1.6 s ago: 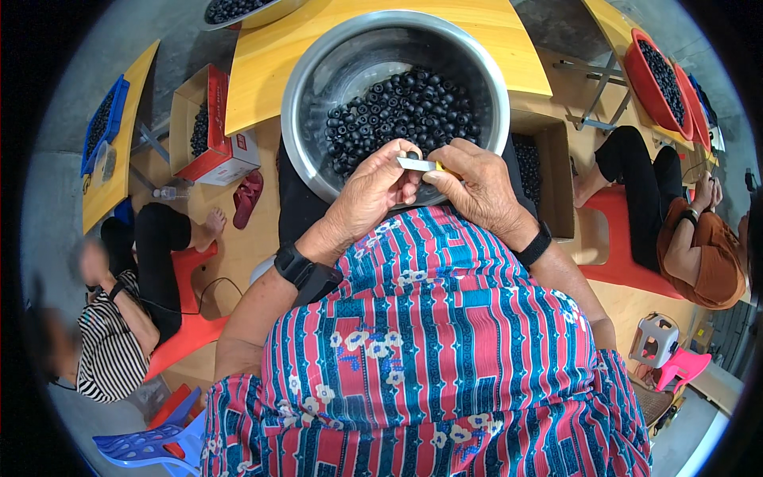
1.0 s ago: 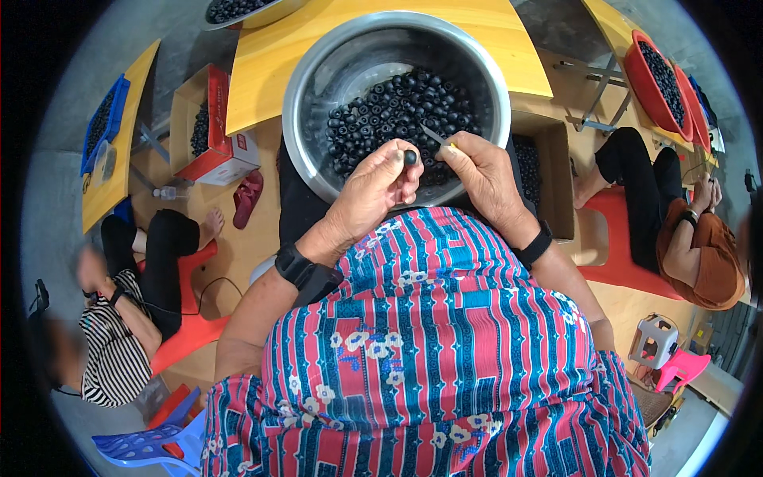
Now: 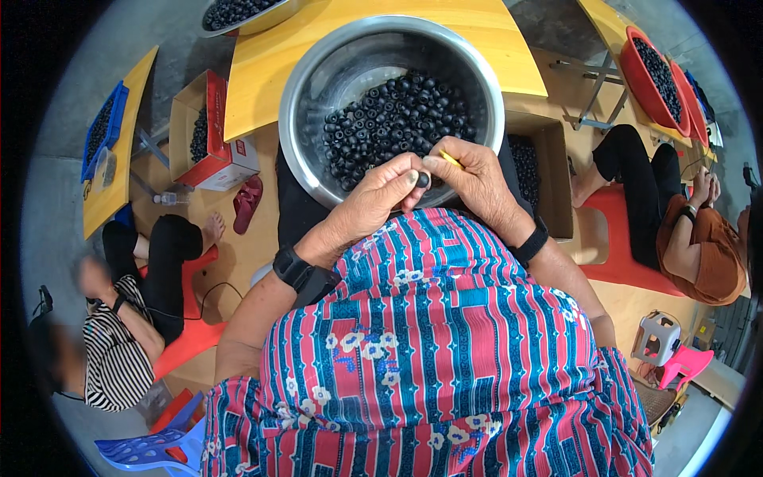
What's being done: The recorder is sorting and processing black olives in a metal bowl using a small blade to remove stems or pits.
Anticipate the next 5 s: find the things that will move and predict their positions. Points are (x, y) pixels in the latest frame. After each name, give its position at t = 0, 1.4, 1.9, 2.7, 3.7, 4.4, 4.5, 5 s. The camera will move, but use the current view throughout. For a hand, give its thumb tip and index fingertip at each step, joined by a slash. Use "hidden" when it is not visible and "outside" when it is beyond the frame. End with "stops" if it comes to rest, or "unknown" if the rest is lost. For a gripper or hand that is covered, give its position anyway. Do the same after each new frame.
small yellow-handled knife: (444, 154) (461, 142) (440, 162) (428, 168) stops
black olive: hidden hidden (418, 171) (405, 160) stops
left hand: (414, 166)/(426, 178) (385, 169)/(394, 159) (410, 165)/(423, 164) (396, 154)/(411, 165) (399, 158)/(413, 168) stops
right hand: (426, 162)/(434, 167) (443, 149)/(446, 149) (421, 182)/(415, 158) (426, 176)/(434, 172) (419, 181)/(432, 173) stops

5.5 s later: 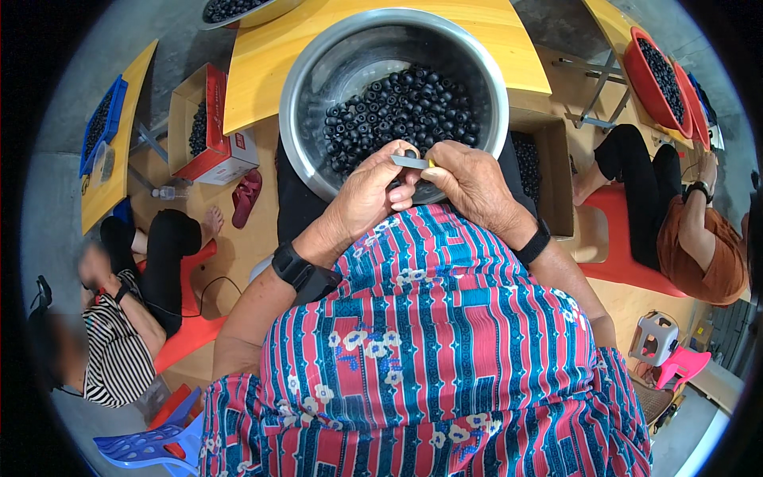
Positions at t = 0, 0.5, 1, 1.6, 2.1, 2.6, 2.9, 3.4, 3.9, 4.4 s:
small yellow-handled knife: (428, 163) (427, 154) (446, 148) (428, 174) (458, 139) (456, 142) (455, 140) (457, 139) (462, 139) (452, 144)
left hand: (403, 154)/(413, 166) (399, 153)/(414, 163) (400, 149)/(418, 160) (391, 145)/(410, 150) (379, 127)/(401, 132) (391, 129)/(397, 118) (388, 136)/(397, 123) (395, 134)/(395, 121) (416, 150)/(419, 148) (426, 150)/(434, 152)
right hand: (424, 174)/(438, 169) (425, 159)/(441, 161) (431, 161)/(426, 138) (430, 180)/(406, 148) (443, 153)/(443, 123) (441, 155)/(439, 127) (441, 153)/(438, 127) (442, 152)/(442, 126) (443, 147)/(439, 135) (427, 168)/(429, 142)

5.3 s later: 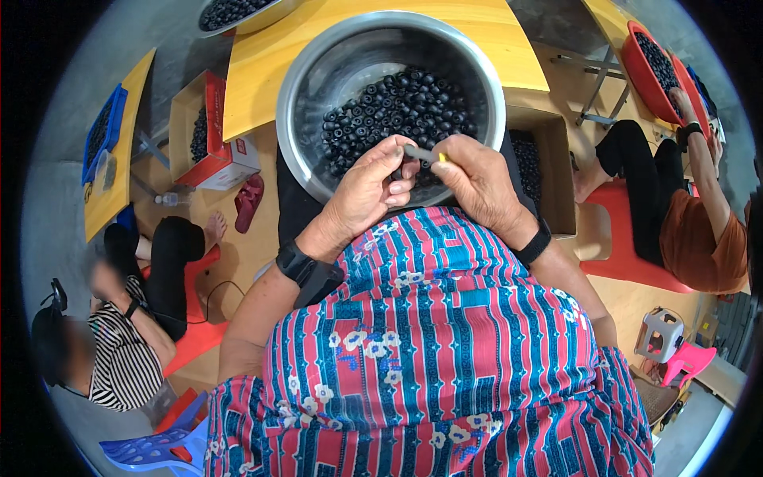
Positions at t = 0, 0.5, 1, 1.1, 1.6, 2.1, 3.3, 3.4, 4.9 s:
small yellow-handled knife: (439, 157) (430, 165) (431, 162) (431, 162) (430, 161) (439, 138) (432, 171) (432, 170) (469, 135)
left hand: (399, 149)/(413, 153) (400, 153)/(414, 160) (402, 153)/(416, 159) (402, 154)/(416, 160) (402, 156)/(416, 159) (399, 153)/(414, 162) (392, 147)/(412, 148) (394, 148)/(413, 149) (402, 143)/(402, 137)
right hand: (432, 168)/(439, 158) (423, 178)/(432, 164) (423, 176)/(433, 162) (423, 177)/(432, 163) (422, 172)/(435, 165) (433, 146)/(445, 151) (429, 178)/(408, 144) (428, 177)/(408, 143) (451, 145)/(450, 122)

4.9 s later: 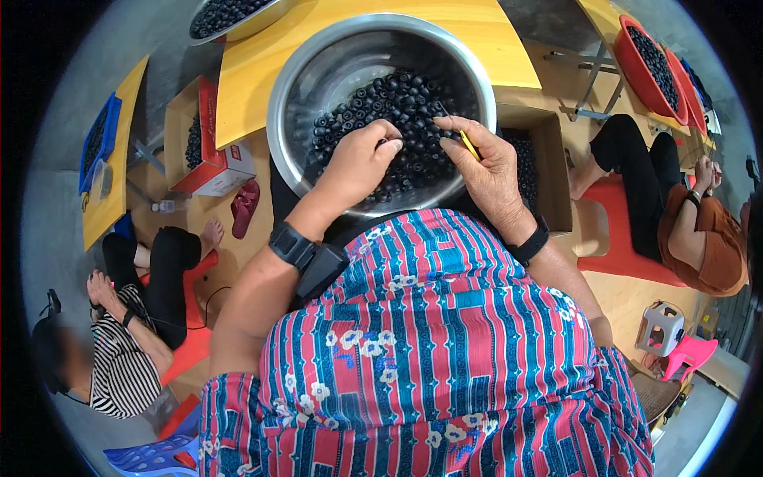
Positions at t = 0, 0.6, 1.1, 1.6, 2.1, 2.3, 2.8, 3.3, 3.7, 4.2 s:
small yellow-handled knife: (463, 135) (434, 162) (424, 167) (419, 171) (419, 168) (420, 166) (433, 139) (434, 151) (436, 154) (455, 138)
black olive: hidden (415, 171) (400, 159) (400, 160) (401, 160) (402, 159) (401, 158) (409, 163) (415, 173) (395, 156)
left hand: (396, 145)/(396, 139) (405, 166)/(420, 168) (389, 155)/(405, 163) (391, 159)/(405, 167) (393, 159)/(406, 165) (393, 159)/(406, 164) (389, 154)/(406, 159) (397, 156)/(414, 162) (406, 167)/(423, 169) (382, 152)/(403, 156)
right hand: (444, 146)/(443, 122) (418, 180)/(414, 156) (419, 176)/(425, 170) (412, 184)/(427, 175) (411, 181)/(424, 174) (412, 178)/(426, 172) (426, 152)/(434, 152) (416, 170)/(417, 153) (417, 178)/(421, 164) (433, 151)/(432, 142)

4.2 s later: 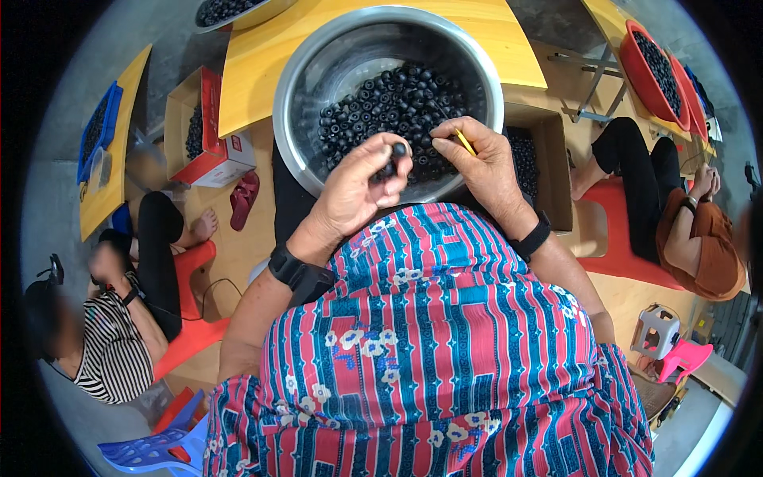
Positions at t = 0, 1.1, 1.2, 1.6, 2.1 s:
small yellow-handled knife: (459, 134) (468, 128) (469, 128) (459, 137) (440, 153)
left hand: (385, 145)/(406, 150) (387, 156)/(396, 143) (388, 155)/(397, 142) (401, 158)/(405, 150) (402, 157)/(421, 152)

